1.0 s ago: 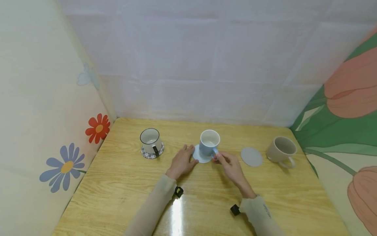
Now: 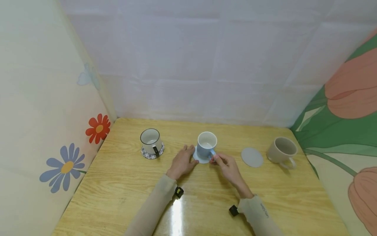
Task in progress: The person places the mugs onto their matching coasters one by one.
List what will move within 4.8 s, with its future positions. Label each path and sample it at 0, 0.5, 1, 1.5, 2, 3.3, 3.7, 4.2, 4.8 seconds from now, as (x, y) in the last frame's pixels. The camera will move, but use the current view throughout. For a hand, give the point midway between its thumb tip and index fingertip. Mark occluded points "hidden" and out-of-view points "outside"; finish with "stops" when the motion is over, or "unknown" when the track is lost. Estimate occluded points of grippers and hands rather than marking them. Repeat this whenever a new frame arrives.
right hand: (216, 159) (214, 160) (214, 161) (214, 161) (214, 161) (215, 161) (220, 161) (236, 156) (252, 153)

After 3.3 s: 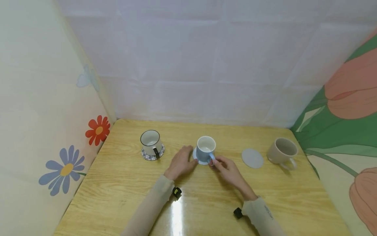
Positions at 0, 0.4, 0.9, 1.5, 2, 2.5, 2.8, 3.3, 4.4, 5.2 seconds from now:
left hand: (200, 156) (199, 150) (203, 145) (211, 143) (222, 143) (233, 146) (236, 146) (242, 147) (253, 153) (252, 151)
right hand: (216, 162) (221, 163) (236, 157) (253, 154) (265, 151) (274, 151) (281, 151) (290, 151) (301, 154) (301, 161)

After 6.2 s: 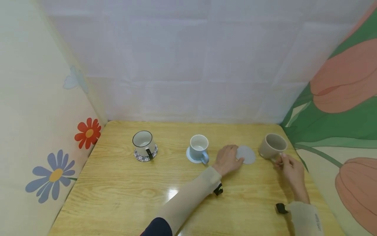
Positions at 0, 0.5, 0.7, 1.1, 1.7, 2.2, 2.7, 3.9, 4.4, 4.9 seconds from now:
large beige mug: (273, 147) (273, 146) (273, 147) (272, 147) (270, 147) (269, 147) (267, 145) (263, 144) stops
right hand: (286, 159) (286, 159) (286, 159) (284, 160) (282, 159) (282, 159) (280, 157) (277, 157) stops

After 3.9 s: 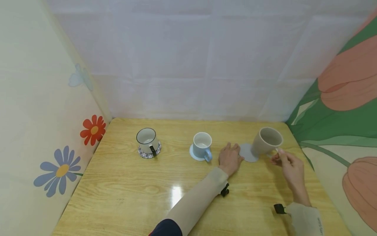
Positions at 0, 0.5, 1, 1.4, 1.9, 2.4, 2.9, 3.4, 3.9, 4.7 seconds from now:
large beige mug: (267, 142) (265, 143) (264, 143) (262, 143) (261, 144) (259, 144) (257, 145) stops
right hand: (281, 155) (280, 156) (279, 156) (277, 156) (275, 156) (273, 157) (272, 157) (270, 157) stops

